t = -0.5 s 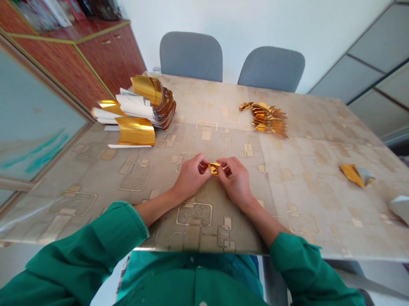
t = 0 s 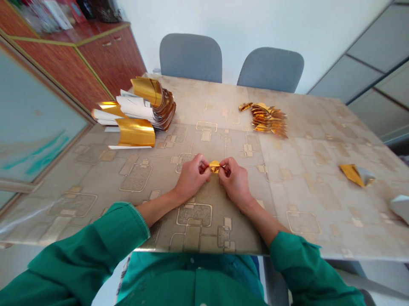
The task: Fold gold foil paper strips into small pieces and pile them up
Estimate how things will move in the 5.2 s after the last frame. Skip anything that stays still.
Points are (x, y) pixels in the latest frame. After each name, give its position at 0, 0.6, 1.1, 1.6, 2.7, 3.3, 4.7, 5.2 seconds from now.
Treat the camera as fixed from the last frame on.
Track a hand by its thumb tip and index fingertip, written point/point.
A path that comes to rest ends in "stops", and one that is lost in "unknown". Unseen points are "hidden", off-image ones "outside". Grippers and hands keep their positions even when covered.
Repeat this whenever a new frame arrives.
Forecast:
small folded gold foil piece: (215, 167) (215, 167) (215, 166) (230, 154) (273, 130) (273, 130) hidden hidden
left hand: (209, 170)/(207, 167) (210, 172)/(210, 170) (208, 171)/(209, 167) (212, 168)/(211, 159) (209, 170)/(213, 170) (208, 171)/(214, 171) (134, 99)/(141, 96) (139, 88)/(122, 92)
right hand: (221, 169)/(220, 167) (224, 170)/(221, 168) (223, 168)/(219, 167) (239, 153)/(239, 154) (269, 133)/(268, 132) (267, 134)/(271, 128) (265, 153)/(260, 147) (261, 152)/(255, 150)

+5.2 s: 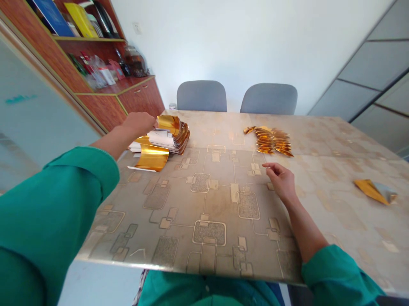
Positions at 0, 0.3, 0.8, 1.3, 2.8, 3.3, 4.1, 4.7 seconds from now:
gold foil sheet with white back: (167, 123) (176, 124) (194, 127) (225, 180) (230, 196) (228, 187) stops
right hand: (267, 170)/(262, 168) (268, 170)/(263, 168) (265, 170)/(259, 168) (260, 172)/(255, 172) (248, 193)/(232, 190) (233, 185)/(236, 192) (234, 182)/(237, 187) (233, 180)/(239, 186)

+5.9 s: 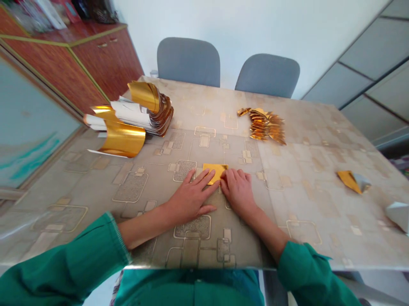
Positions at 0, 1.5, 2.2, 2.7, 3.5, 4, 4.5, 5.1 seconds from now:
left hand: (215, 208)/(219, 183) (209, 187)/(208, 187) (211, 183)/(211, 183) (214, 191)/(211, 191) (209, 182)/(205, 184) (209, 182)/(203, 183) stops
right hand: (222, 178)/(223, 179) (231, 184)/(227, 180) (220, 185)/(219, 182) (226, 186)/(225, 189) (227, 182)/(227, 186) (225, 181)/(227, 185) (225, 180)/(229, 185) (224, 182)/(226, 180)

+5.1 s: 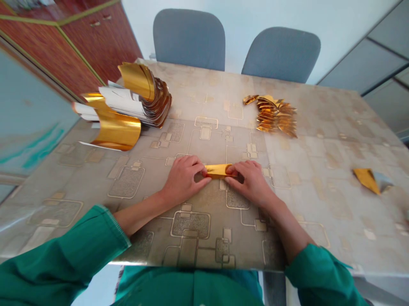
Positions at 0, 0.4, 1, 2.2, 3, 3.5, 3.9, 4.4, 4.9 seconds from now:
left hand: (209, 178)/(204, 175) (211, 182)/(209, 180) (210, 177)/(208, 172) (210, 182)/(211, 180) (211, 173)/(211, 166) (224, 211)/(225, 183) (224, 211)/(225, 182) (224, 210)/(224, 181) (223, 208)/(225, 181)
right hand: (226, 178)/(228, 176) (228, 181)/(228, 184) (226, 176)/(227, 178) (226, 186)/(227, 181) (227, 172)/(230, 176) (228, 172)/(230, 176) (227, 172)/(230, 176) (227, 171)/(230, 167) (227, 175)/(226, 176)

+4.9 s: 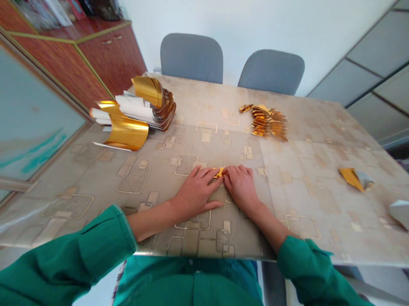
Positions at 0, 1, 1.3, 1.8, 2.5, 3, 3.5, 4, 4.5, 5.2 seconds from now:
left hand: (222, 204)/(224, 179) (206, 201)/(213, 180) (211, 198)/(215, 180) (210, 196)/(215, 179) (201, 195)/(212, 180) (204, 179)/(208, 166) (214, 186)/(215, 179) (213, 187)/(217, 174) stops
right hand: (226, 174)/(225, 176) (226, 173)/(225, 172) (226, 175)/(223, 171) (232, 177)/(231, 172) (231, 176)/(231, 165) (231, 176)/(228, 171) (228, 180)/(228, 177) (222, 183)/(219, 179) (223, 175)/(219, 173) (222, 176)/(217, 176)

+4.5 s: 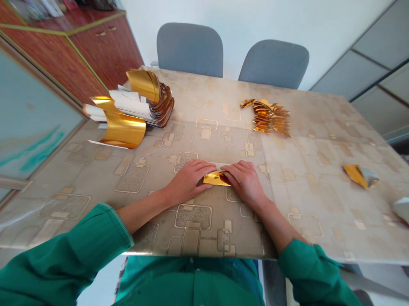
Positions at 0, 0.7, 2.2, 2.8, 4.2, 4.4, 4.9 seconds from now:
left hand: (214, 185)/(218, 170) (213, 183)/(219, 171) (214, 181)/(210, 181) (211, 176)/(206, 177) (207, 174)/(201, 177) (207, 174)/(201, 174) (215, 193)/(219, 181)
right hand: (224, 173)/(220, 171) (223, 173)/(218, 174) (219, 184)/(224, 182) (224, 178)/(227, 181) (225, 175)/(229, 181) stops

